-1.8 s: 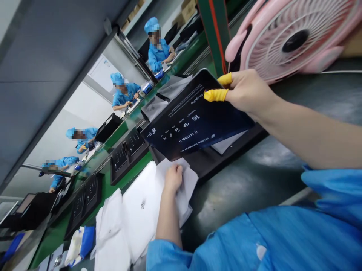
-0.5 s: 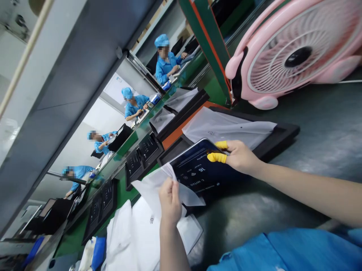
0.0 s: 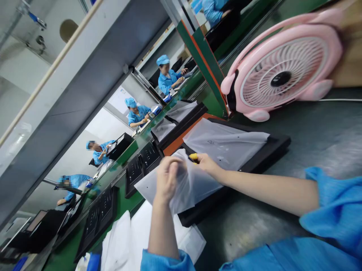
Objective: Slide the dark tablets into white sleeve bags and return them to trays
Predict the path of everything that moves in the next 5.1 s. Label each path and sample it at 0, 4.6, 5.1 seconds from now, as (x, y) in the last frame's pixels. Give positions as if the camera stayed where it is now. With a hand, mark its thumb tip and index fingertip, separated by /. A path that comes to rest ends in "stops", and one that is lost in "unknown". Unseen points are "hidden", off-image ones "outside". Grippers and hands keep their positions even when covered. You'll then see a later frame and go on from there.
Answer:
white sleeve bag: (173, 184) (160, 127) (160, 127)
black tray: (143, 166) (142, 170) (152, 190)
right hand: (184, 165)/(188, 166) (156, 165)/(155, 161) (175, 176)/(168, 173)

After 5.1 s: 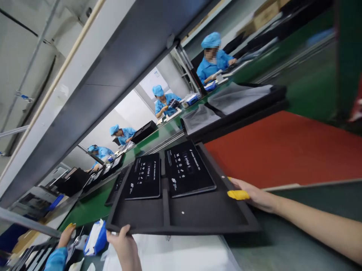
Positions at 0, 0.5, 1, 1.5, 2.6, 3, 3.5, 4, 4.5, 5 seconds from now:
black tray: (178, 192) (285, 188) (306, 192) (312, 180) (288, 179) stops
dark tablet: (188, 169) (188, 169) (188, 169) (188, 169) (291, 154) (276, 152) (350, 126) outside (303, 269) (246, 209)
white sleeve bag: hidden hidden (177, 237) (173, 241) outside (241, 263) outside outside (205, 263) (183, 197)
left hand: (95, 213)/(86, 201) (217, 228)/(205, 212) (200, 228)/(195, 221) (191, 221)/(189, 224) outside (307, 262)/(316, 259) (271, 244)/(275, 261) unknown
right hand: (218, 189)/(205, 179) outside (283, 246)/(268, 231) (280, 237)/(266, 225) (259, 136)/(255, 126) (240, 123)/(250, 124) outside unknown

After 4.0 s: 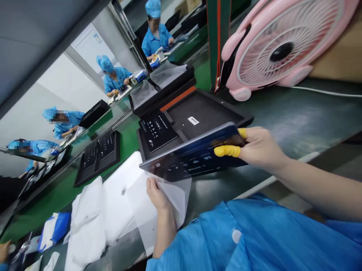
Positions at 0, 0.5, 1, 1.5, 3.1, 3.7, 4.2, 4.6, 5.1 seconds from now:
dark tablet: (195, 157) (183, 168) (168, 151) hidden hidden hidden hidden hidden hidden
white sleeve bag: (155, 188) (140, 190) (126, 156) (163, 170) hidden (215, 115) stops
right hand: (216, 155)/(216, 147) (195, 160)/(195, 155) (183, 140)/(185, 141) unknown

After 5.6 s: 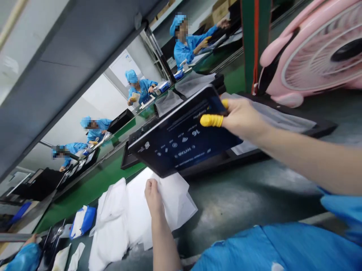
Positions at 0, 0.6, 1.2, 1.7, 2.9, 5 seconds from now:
black tray: (249, 139) (249, 139) (249, 139) (249, 139) (249, 139) (191, 89)
dark tablet: (184, 135) (198, 179) (186, 177) (182, 190) (181, 149) hidden
white sleeve bag: (158, 203) (150, 200) (148, 191) (182, 183) (177, 150) (164, 99)
left hand: (154, 179)/(156, 186) (167, 194)/(172, 203) (173, 169)/(174, 181) (203, 189)/(200, 186) (162, 151)/(164, 149) (175, 95)/(177, 95)
right hand: (202, 123)/(204, 118) (206, 180)/(208, 175) (195, 171)/(196, 166) (191, 175)/(198, 178) (200, 88)/(193, 78) unknown

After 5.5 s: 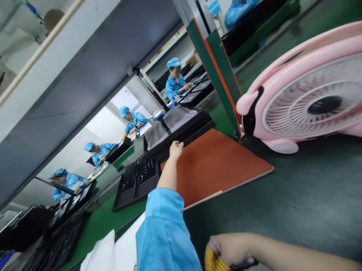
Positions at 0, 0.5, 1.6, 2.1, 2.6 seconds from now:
black tray: (137, 182) (137, 182) (131, 209) (168, 224) (215, 200)
left hand: (183, 144)/(182, 144) (188, 150)/(187, 144) (134, 222)/(135, 225) (126, 240)/(122, 236) (151, 245)/(154, 242)
right hand: outside outside (196, 259)/(187, 248) (195, 212)/(191, 213) (237, 153)/(232, 145)

